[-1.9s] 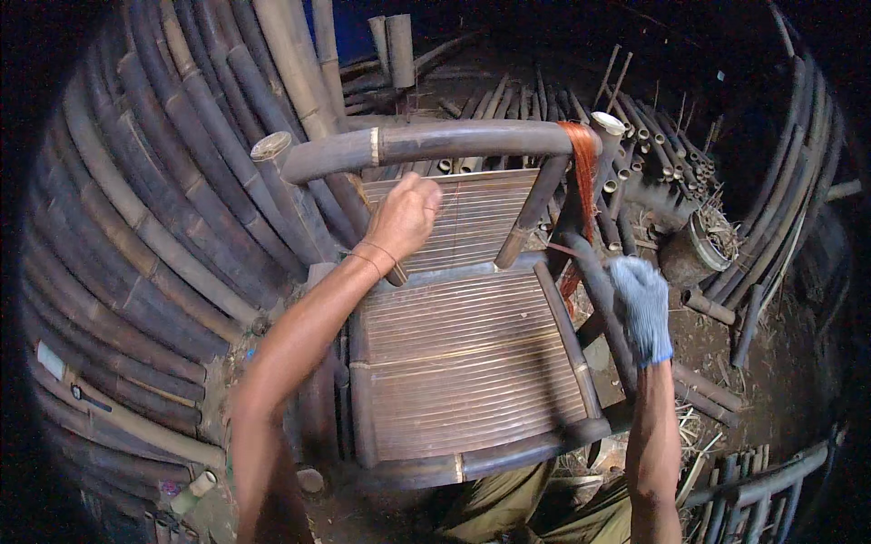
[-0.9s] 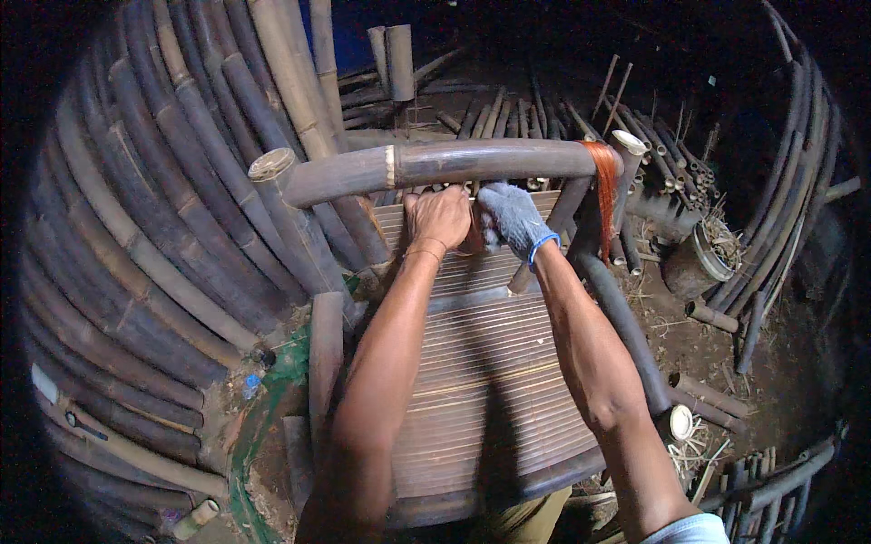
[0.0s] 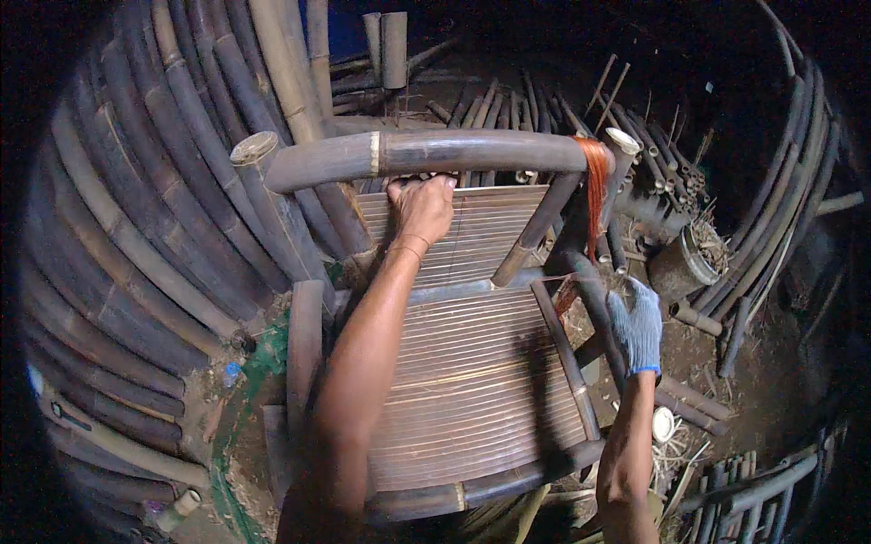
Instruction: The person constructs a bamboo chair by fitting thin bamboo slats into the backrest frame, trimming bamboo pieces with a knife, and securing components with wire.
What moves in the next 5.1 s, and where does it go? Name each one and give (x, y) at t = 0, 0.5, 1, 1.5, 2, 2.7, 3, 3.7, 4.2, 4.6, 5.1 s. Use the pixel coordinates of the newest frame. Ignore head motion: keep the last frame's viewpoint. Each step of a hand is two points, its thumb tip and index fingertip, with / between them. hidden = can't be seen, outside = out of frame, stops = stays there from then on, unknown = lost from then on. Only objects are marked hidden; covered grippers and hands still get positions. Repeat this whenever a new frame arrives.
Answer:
thin copper wire: (524, 276) (455, 226) (499, 188) (454, 207) (456, 203) (453, 226) (465, 230) (464, 225) (460, 227) stops
left hand: (448, 181)/(444, 191) (443, 187)/(442, 193) (444, 189)/(441, 193) (442, 190)/(440, 194) (449, 183)/(438, 185) (439, 200)/(439, 201) (454, 201)/(452, 201) (454, 216)/(454, 213) (452, 200)/(445, 209) (439, 202)/(442, 182) (444, 247)/(435, 248)
right hand: (609, 290)/(631, 274) (475, 258)/(476, 256) (561, 184)/(562, 193) (463, 193)/(463, 203) (459, 206)/(459, 207) (581, 367)/(572, 363) (590, 300)/(591, 305) (489, 210)/(485, 214) (482, 240)/(485, 249) (538, 392)/(544, 394) (568, 484)/(567, 480)

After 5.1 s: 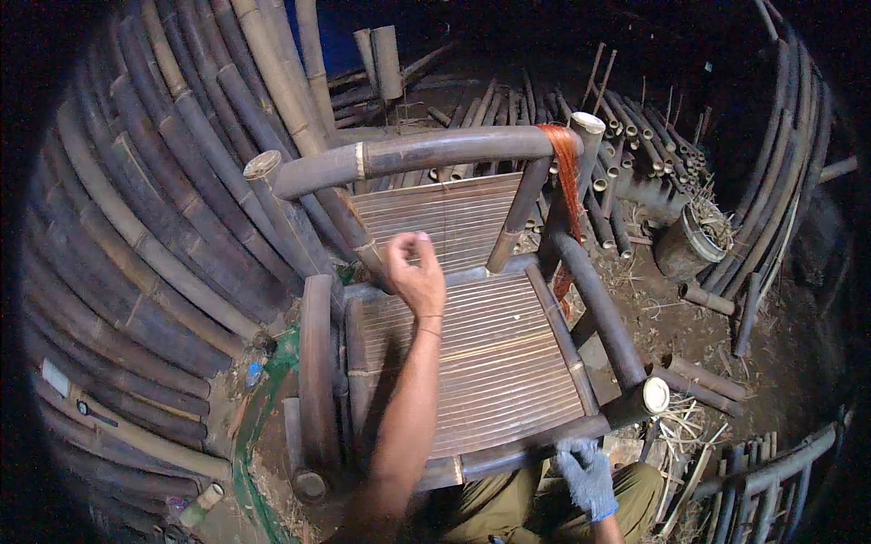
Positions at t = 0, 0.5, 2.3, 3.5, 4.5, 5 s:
left hand: (423, 234)/(415, 236) (467, 256)/(435, 254) (560, 501)/(566, 476) (476, 226)/(469, 212) (423, 190)/(421, 189) (427, 195)/(423, 190)
right hand: (562, 457)/(562, 454) (536, 485)/(538, 479) (551, 450)/(538, 438) (736, 443)/(741, 435) (571, 168)/(540, 164) (465, 250)/(474, 260)

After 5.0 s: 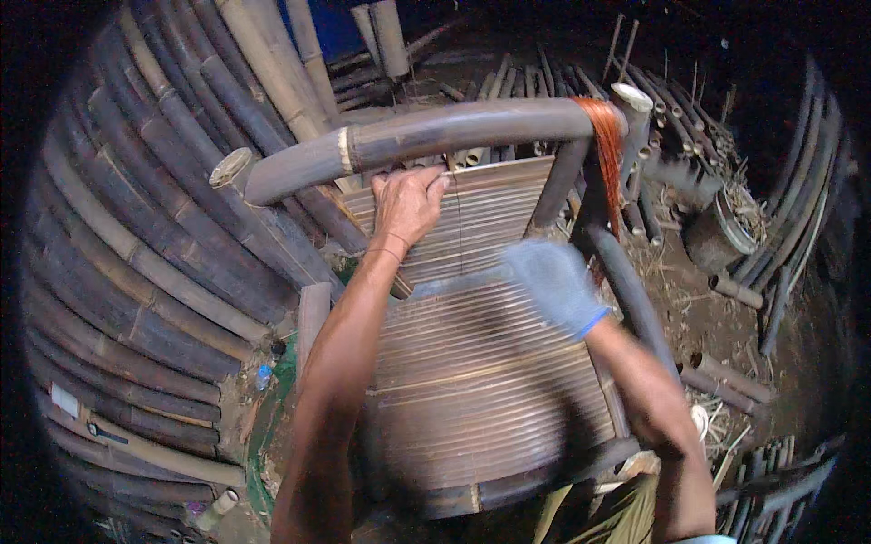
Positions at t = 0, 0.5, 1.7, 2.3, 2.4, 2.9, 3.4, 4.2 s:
large knife with wooden handle: hidden hidden (670, 468) (668, 472) (672, 480) (706, 471) (698, 478) (681, 466)
flat bamboo slat: hidden hidden (585, 496) (573, 490) (563, 489) (639, 505) (685, 512) (701, 462)
left hand: (452, 185)/(447, 178) (468, 178)/(449, 168) (410, 246)/(425, 197) (551, 508)/(550, 503) (538, 501)/(538, 495) (613, 521)/(615, 515) (680, 530)/(691, 510) (693, 463)/(701, 453)
right hand: (500, 256)/(509, 267) (557, 296)/(556, 302) (677, 525)/(679, 526) (650, 493)/(656, 493) (651, 502)/(657, 502) (679, 493)/(678, 492) (673, 484)/(668, 495) (658, 496)/(666, 484)

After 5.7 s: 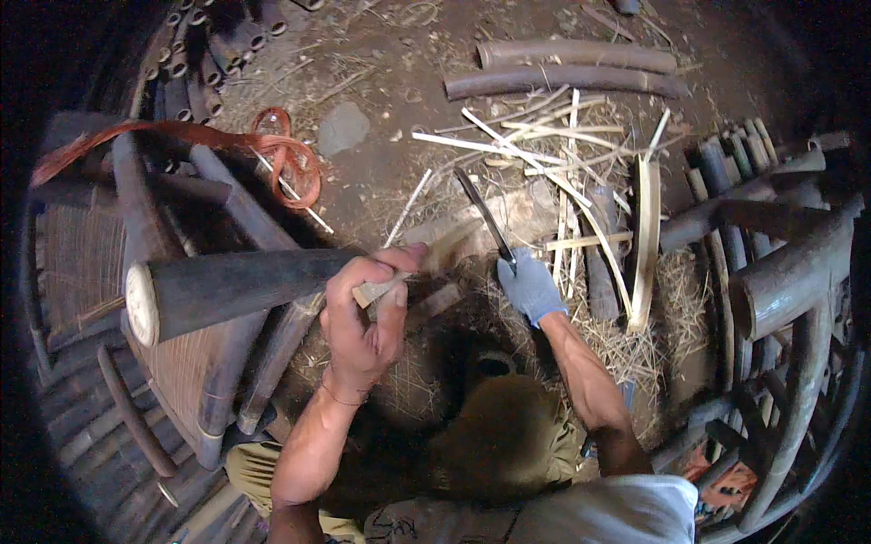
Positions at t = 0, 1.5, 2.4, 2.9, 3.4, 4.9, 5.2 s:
large knife with wooden handle: (489, 222) (223, 190) (158, 427) (158, 398) (194, 472) (157, 411) hidden
flat bamboo slat: (425, 253) (313, 455) (162, 510) (249, 451) (157, 454) (219, 485) (227, 469)
left hand: (397, 285)/(380, 271) (345, 521)/(332, 495) outside/(276, 529) (324, 534)/(307, 495) (234, 512)/(231, 479) outside/(294, 505) outside/(320, 523)
right hand: (502, 258)/(515, 262) (390, 376)/(518, 279) (285, 511)/(331, 475) (250, 480)/(287, 426) (274, 517)/(289, 496) (260, 489)/(316, 448) (304, 307)/(426, 245)

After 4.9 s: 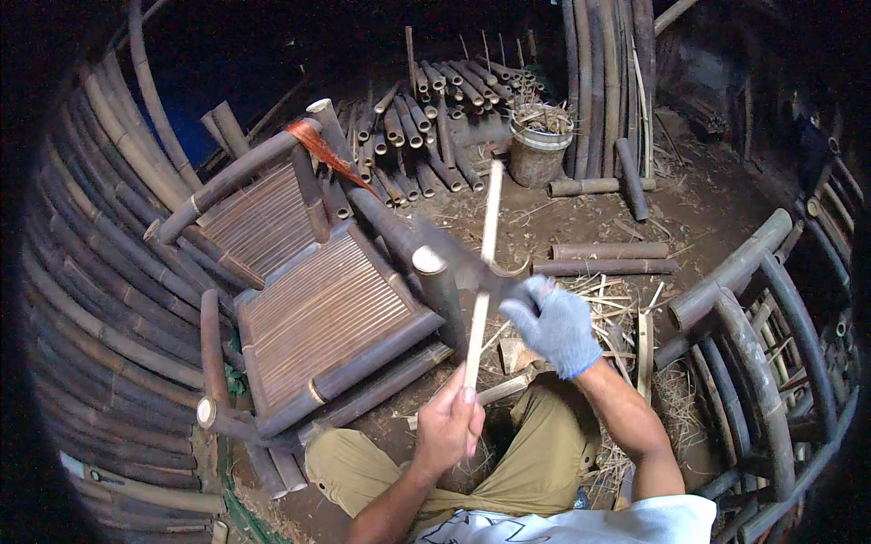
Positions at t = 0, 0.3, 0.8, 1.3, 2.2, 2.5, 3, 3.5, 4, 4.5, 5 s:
large knife with wooden handle: (470, 268) (567, 183) (516, 221) (426, 342) (441, 321) (545, 185) (453, 332) (581, 176) (459, 322) (473, 295) (486, 269)
flat bamboo slat: (482, 299) (455, 322) (460, 384) (446, 299) (466, 303) (505, 339) (462, 281) (504, 343) (467, 281) (493, 343) (497, 275)
left hand: (469, 395)/(470, 365) (439, 433)/(448, 420) (455, 376)/(454, 349) (440, 366)/(448, 363) (453, 368)/(471, 369) (461, 434)/(476, 434) (455, 342)/(471, 350) (468, 431)/(475, 408) (463, 348)/(464, 347) (453, 430)/(456, 407) (482, 350)/(481, 323)
right hand: (506, 301)/(530, 296) (558, 245)/(567, 254) (485, 272)/(486, 286) (465, 356)/(498, 337) (477, 348)/(506, 329) (561, 232)/(575, 248) (489, 356)/(519, 341) (580, 226)/(589, 241) (494, 347)/(523, 332) (581, 237)/(597, 256) (519, 305)/(540, 299)

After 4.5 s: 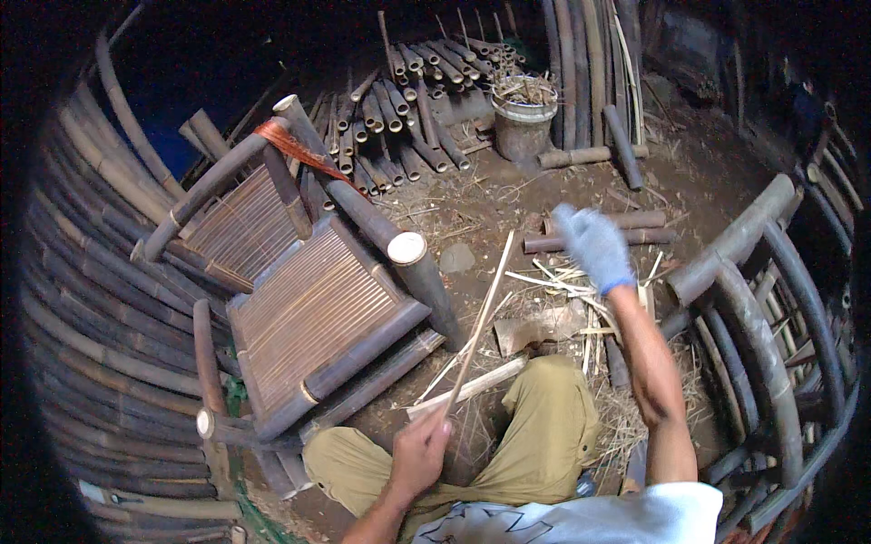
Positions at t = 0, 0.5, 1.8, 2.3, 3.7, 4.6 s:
large knife with wooden handle: (448, 285) (460, 256) (411, 312) (557, 152) (444, 276) (473, 267)
flat bamboo slat: (476, 333) (470, 263) (422, 290) (431, 344) (460, 316) (475, 350)
left hand: (440, 426)/(442, 402) (459, 345)/(458, 314) (423, 356)/(420, 330) (424, 421)/(425, 395) (454, 364)/(469, 363) (456, 416)/(470, 415)
right hand: (565, 213)/(585, 231) (497, 293)/(522, 284) (456, 327)/(489, 311) (553, 210)/(563, 218) (480, 308)/(509, 292) (508, 295)/(526, 281)

